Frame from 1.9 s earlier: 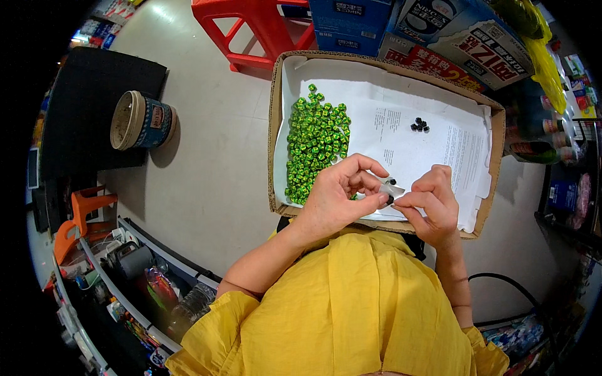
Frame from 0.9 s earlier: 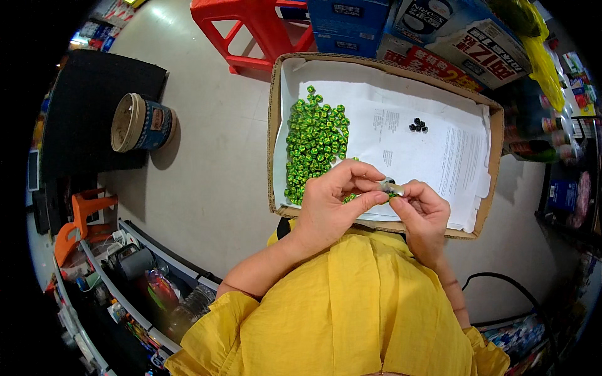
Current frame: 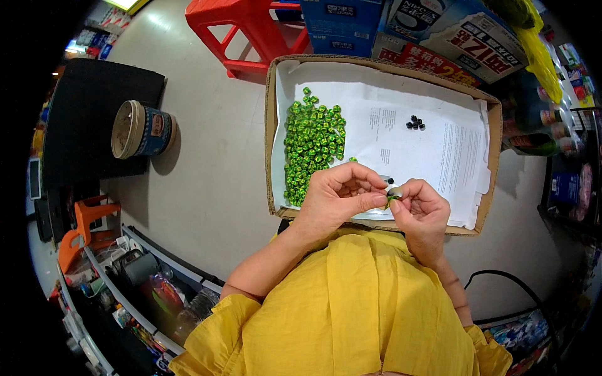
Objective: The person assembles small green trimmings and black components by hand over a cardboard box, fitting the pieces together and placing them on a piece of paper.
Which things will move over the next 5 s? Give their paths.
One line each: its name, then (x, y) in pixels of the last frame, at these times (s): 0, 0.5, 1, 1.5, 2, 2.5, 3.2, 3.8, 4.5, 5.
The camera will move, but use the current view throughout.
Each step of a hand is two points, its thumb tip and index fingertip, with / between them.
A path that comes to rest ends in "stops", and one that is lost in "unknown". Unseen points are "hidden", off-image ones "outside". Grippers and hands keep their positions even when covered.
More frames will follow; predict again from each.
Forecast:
green and silver foil wrapper: (394, 194) (391, 196) (393, 202) (387, 212) (385, 215) (381, 218) (384, 223) (386, 230) (388, 236) (387, 217)
left hand: (381, 198)/(378, 181) (379, 205)/(375, 188) (379, 217)/(386, 213) (381, 222)/(377, 201) (378, 228)/(380, 203) (376, 225)/(375, 200) (380, 230)/(385, 212) (384, 236)/(383, 219) (381, 242)/(381, 231) (373, 226)/(378, 221)
right hand: (389, 202)/(397, 198) (388, 204)/(392, 197) (400, 210)/(404, 209) (388, 220)/(399, 217) (387, 219)/(390, 217) (383, 224)/(385, 209) (394, 231)/(387, 227) (385, 234)/(394, 227) (393, 244)/(390, 233) (389, 221)/(396, 217)

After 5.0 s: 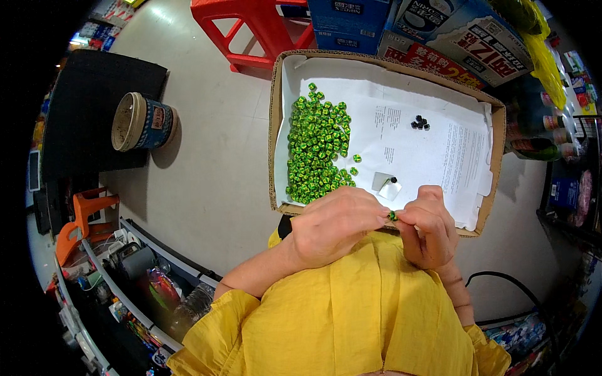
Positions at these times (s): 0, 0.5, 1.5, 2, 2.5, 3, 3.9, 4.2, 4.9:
green and silver foil wrapper: (391, 216) (401, 213) (383, 205) (386, 220) (385, 222) (380, 209) (378, 217) (377, 213) (398, 206)
left hand: (376, 224)/(382, 220) (388, 226)/(395, 206) (373, 211)/(375, 203) (378, 221)/(374, 213) (377, 217)/(378, 209) (373, 207)/(373, 200) (367, 214)/(369, 203) (368, 207)/(363, 192) (387, 214)/(392, 193)
right hand: (392, 220)/(400, 216) (407, 206)/(397, 203) (386, 209)/(387, 202) (386, 228)/(396, 219) (385, 228)/(391, 219) (381, 222)/(383, 208) (378, 223)/(385, 209) (379, 223)/(383, 208) (405, 204)/(400, 204)

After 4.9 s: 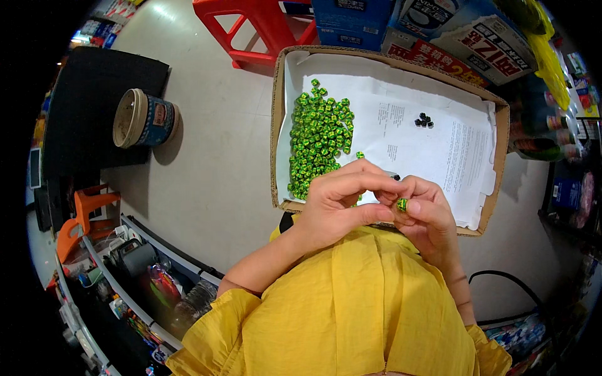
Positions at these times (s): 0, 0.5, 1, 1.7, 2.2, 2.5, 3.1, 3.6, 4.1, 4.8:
green and silver foil wrapper: (402, 204) (395, 206) (390, 217) hidden hidden hidden hidden hidden hidden hidden
small black cylindrical piece: (397, 178) (397, 178) (397, 178) (397, 178) (403, 173) (413, 168) (412, 169) (411, 174) (416, 176) (416, 178)
left hand: (391, 212)/(396, 191) (388, 213)/(388, 198) (377, 222)/(387, 211) (340, 166)/(347, 155) (381, 184)/(381, 182) (391, 179)/(388, 176) (388, 179)/(383, 177) (387, 178)/(384, 174) (378, 174)/(379, 169) (379, 168)/(380, 163)
right hand: (409, 202)/(404, 202) (395, 212)/(402, 205) (399, 226)/(403, 214) (411, 177)/(413, 172) (402, 179)/(406, 173) (413, 173)/(416, 167) (410, 175)/(416, 170) (410, 178)/(415, 173) (410, 182)/(415, 175) (417, 180)/(413, 172)

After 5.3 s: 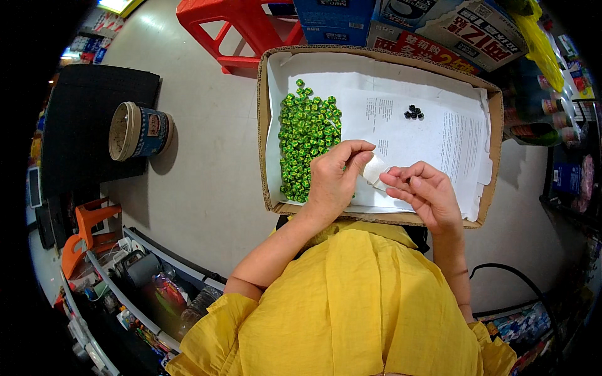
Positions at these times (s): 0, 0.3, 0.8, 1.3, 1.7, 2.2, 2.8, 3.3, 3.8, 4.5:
small black cylindrical piece: (409, 180) (409, 181) (403, 183) (397, 184) (387, 184) (381, 190) (383, 203) (388, 198) hidden hidden
green and silver foil wrapper: (375, 171) (373, 168) (379, 175) (376, 177) (378, 180) (381, 190) (383, 200) (390, 194) (393, 187) (390, 188)
left hand: (366, 154)/(368, 148) (364, 153)/(368, 149) (366, 163)/(374, 161) (369, 172)/(363, 157) (378, 177)/(374, 162) (375, 188)/(370, 163) (377, 202)/(374, 175) (381, 200)/(371, 173) (373, 199)/(373, 174) (370, 196)/(370, 187)
right hand: (412, 175)/(404, 177) (413, 178)/(406, 179) (403, 177)/(397, 173) (391, 191)/(401, 177) (382, 192)/(394, 178) (398, 200)/(409, 184) (396, 214)/(394, 212) (394, 199)/(403, 189) (391, 196)/(396, 191) (384, 196)/(394, 194)

